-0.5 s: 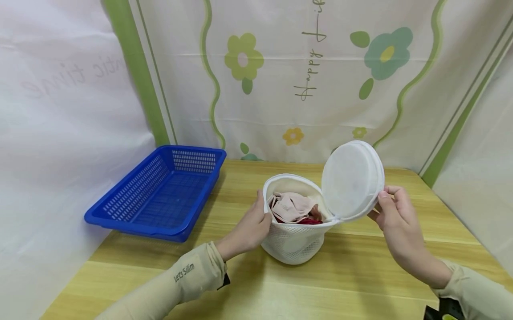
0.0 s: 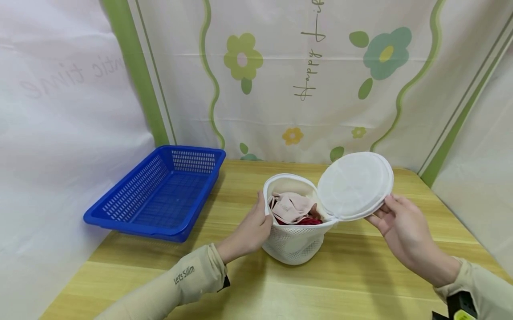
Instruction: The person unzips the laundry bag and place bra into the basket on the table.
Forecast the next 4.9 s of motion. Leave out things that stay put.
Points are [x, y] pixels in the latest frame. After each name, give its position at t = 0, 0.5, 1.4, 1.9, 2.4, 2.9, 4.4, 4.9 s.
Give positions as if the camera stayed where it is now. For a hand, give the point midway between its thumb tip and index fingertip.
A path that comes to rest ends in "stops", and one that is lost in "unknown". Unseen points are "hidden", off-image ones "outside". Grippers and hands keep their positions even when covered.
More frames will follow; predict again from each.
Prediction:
left hand: [266, 200] [266, 200] [268, 201] [269, 202] [267, 203] [268, 203] [291, 194] [297, 197]
right hand: [385, 188] [391, 201] [405, 223] [402, 212] [357, 220] [344, 224] [330, 234] [329, 233]

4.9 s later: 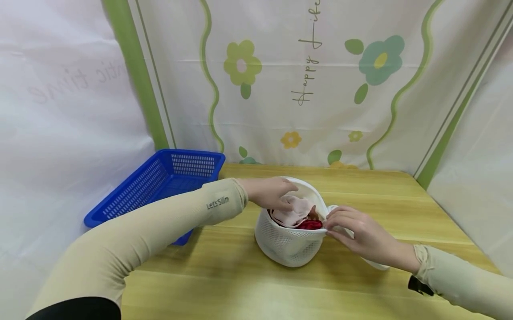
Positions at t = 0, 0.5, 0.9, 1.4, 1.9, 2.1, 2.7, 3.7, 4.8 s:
pale pink bra: [293, 212] [290, 213] [291, 213] [288, 213] [288, 212] [289, 211] [289, 207] [293, 202] [294, 208]
left hand: [296, 200] [304, 208] [303, 213] [303, 211] [301, 209] [299, 207] [294, 199] [287, 185] [293, 193]

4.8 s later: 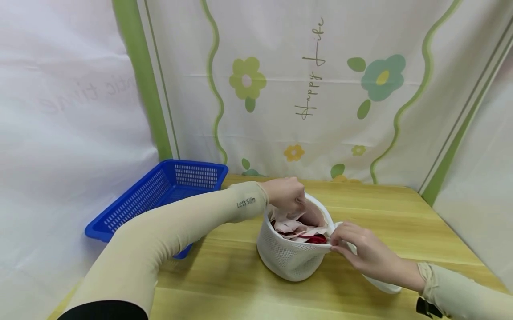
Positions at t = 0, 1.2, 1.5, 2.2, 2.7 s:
pale pink bra: [297, 221] [297, 205] [295, 198] [294, 190] [294, 182]
left hand: [296, 205] [289, 181] [285, 174] [286, 164] [275, 149]

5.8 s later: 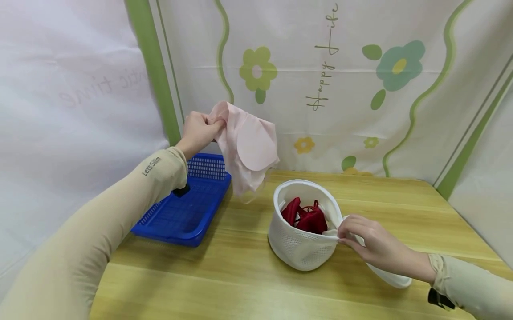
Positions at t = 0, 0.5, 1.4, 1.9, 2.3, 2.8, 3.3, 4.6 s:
pale pink bra: [247, 146] [241, 155] [206, 143] [190, 148] [196, 156] [200, 166] [200, 179] [205, 183]
left hand: [222, 126] [211, 133] [171, 127] [156, 133] [160, 138] [164, 144] [168, 154] [189, 167]

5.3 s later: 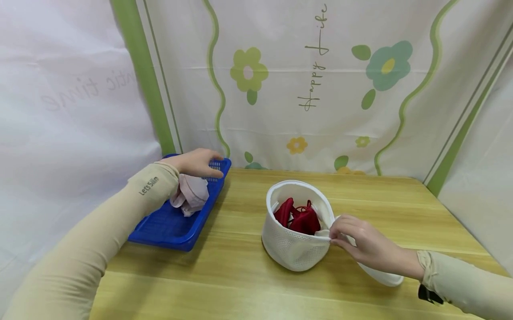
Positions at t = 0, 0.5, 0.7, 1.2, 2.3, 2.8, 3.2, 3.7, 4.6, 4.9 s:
left hand: [221, 166] [246, 170] [257, 176] [283, 190] [301, 216] [297, 219] [292, 223] [288, 223] [290, 219] [287, 216]

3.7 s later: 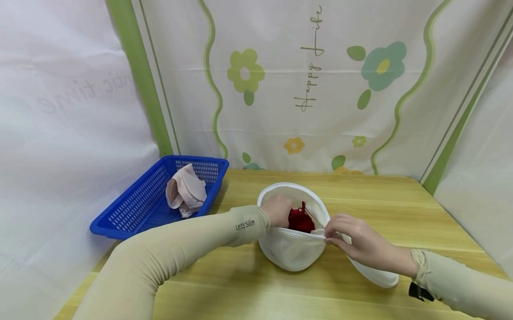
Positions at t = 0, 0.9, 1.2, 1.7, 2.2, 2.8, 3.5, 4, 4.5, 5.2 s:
dark red satin bra: [301, 220] [300, 219] [300, 217] [297, 216] [295, 213] [294, 211] [294, 206] [295, 197] [295, 191] [284, 180]
left hand: [286, 222] [287, 219] [284, 216] [285, 216] [282, 212] [285, 209] [287, 202] [287, 192] [286, 187] [274, 178]

